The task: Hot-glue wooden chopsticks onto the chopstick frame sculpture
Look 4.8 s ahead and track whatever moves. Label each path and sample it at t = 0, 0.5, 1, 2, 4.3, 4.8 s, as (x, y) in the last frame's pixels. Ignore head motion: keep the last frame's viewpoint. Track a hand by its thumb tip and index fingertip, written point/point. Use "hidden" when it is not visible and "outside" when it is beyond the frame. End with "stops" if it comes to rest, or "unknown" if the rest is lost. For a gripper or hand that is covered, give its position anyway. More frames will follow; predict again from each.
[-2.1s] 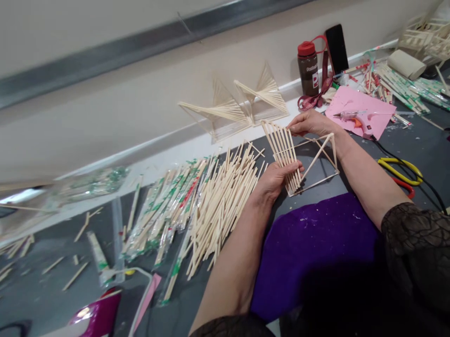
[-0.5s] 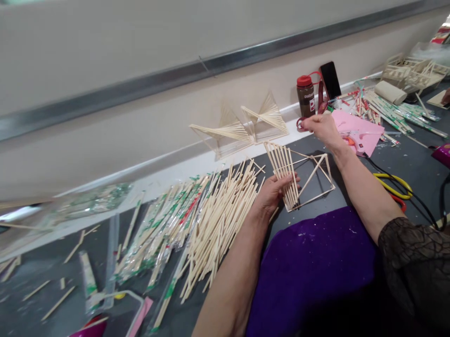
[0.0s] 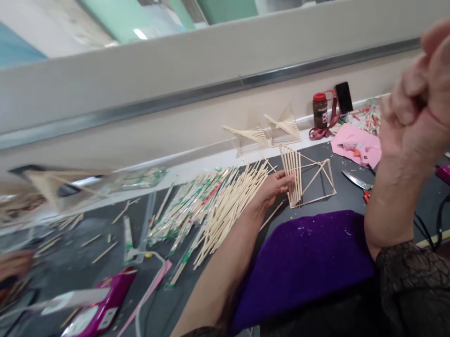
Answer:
left hand: (296, 178)/(295, 177) (282, 190)/(278, 182) (283, 192)/(284, 184) (290, 191)/(288, 183) unknown

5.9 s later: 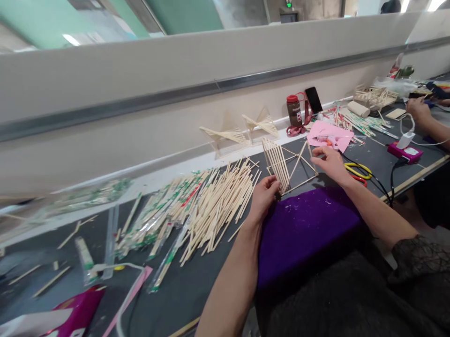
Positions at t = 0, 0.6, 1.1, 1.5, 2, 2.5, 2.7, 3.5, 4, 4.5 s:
chopstick frame sculpture: (290, 166) (286, 165) (285, 163) (283, 163) (283, 162) (283, 163) (281, 162) (287, 158) stops
left hand: (281, 183)/(280, 178) (283, 184)/(283, 182) (285, 183)/(285, 181) (287, 187)/(287, 184) (287, 189)/(288, 185) (290, 193)/(288, 186) (287, 186)/(285, 183) (280, 182)/(277, 176) (276, 182)/(271, 178) (260, 179)/(259, 174)
right hand: (312, 159)/(312, 156) (313, 162)/(308, 163) (313, 159)/(311, 155) (302, 180)/(302, 183) (301, 186)/(300, 188) (301, 186)/(300, 188) (301, 185)/(302, 189) (309, 174)/(308, 170) (308, 176)/(308, 171) (314, 169)/(316, 172)

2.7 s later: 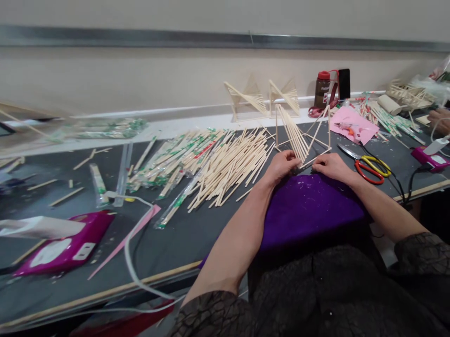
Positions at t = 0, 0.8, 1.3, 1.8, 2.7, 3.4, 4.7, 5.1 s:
wooden chopstick: (247, 193) (247, 193) (247, 193) (247, 193) (247, 193) (257, 179) (280, 166) (268, 175)
left hand: (302, 164)/(301, 160) (297, 158)/(293, 152) (292, 158)/(286, 153) (277, 150)/(276, 145) (293, 208)/(292, 195) (244, 194)/(244, 197) (276, 179)/(274, 180) (268, 187)/(261, 187)
right hand: (315, 166)/(315, 171) (325, 159)/(324, 155) (323, 161)/(323, 156) (331, 154)/(332, 158) (299, 198)/(291, 184) stops

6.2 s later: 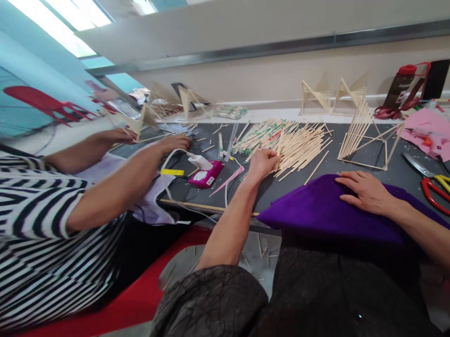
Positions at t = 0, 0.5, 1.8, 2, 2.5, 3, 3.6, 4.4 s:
wooden chopstick: (279, 147) (316, 141) (326, 142) (331, 141) (333, 140) (328, 146) (306, 140) (311, 139)
left hand: (279, 160)/(279, 163) (323, 150)/(315, 152) (325, 160)/(318, 160) (323, 160)/(317, 160) (319, 157)/(315, 153) (317, 155)/(316, 154) (320, 148)/(317, 148) (326, 152)/(327, 153)
right hand: (340, 195)/(335, 180) (339, 195)/(335, 180) (326, 142)/(326, 144) (331, 139)/(333, 144) (341, 130)/(342, 136) (333, 139)/(337, 145) (325, 159)/(324, 164) (327, 164)/(327, 167)

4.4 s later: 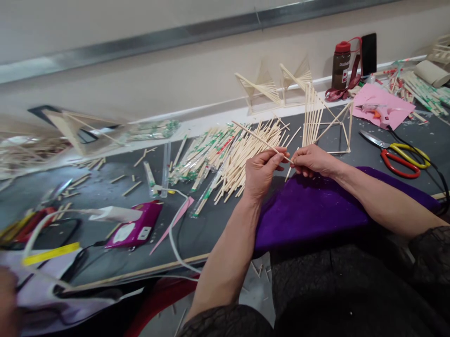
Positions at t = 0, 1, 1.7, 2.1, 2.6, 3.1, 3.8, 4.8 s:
wooden chopstick: (264, 142) (269, 144) (261, 144) (254, 142) (263, 143) (266, 149) (257, 147) (264, 147)
left hand: (285, 153)/(287, 152) (287, 155)/(287, 154) (282, 153)/(281, 152) (276, 150)/(274, 147) (284, 154)/(285, 153) (289, 160)/(292, 159) (284, 156)/(282, 149) (291, 159)/(289, 162)

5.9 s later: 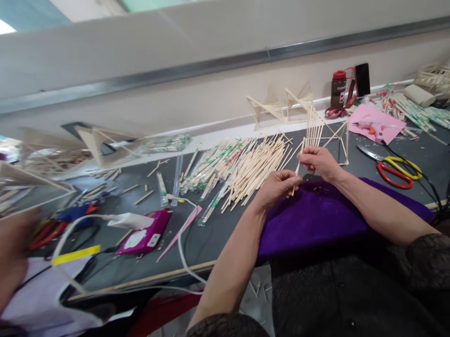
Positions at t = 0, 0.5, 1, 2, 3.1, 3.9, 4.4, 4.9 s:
wooden chopstick: (299, 162) (296, 156) (275, 154) (311, 148) (318, 158) (335, 101) (338, 108) (328, 124)
left hand: (304, 178)/(298, 185) (300, 175)/(295, 182) (283, 161)/(282, 167) (295, 171)/(299, 171) (303, 177)/(299, 184) (303, 172)/(303, 172) (310, 151)/(306, 146) (307, 152)/(299, 144)
right hand: (297, 157)/(303, 161) (293, 163)/(297, 167) (293, 179)/(282, 175) (323, 123)/(328, 132) (334, 132)/(334, 137) (349, 64)/(348, 79) (335, 89)/(336, 88) (327, 100)/(331, 102)

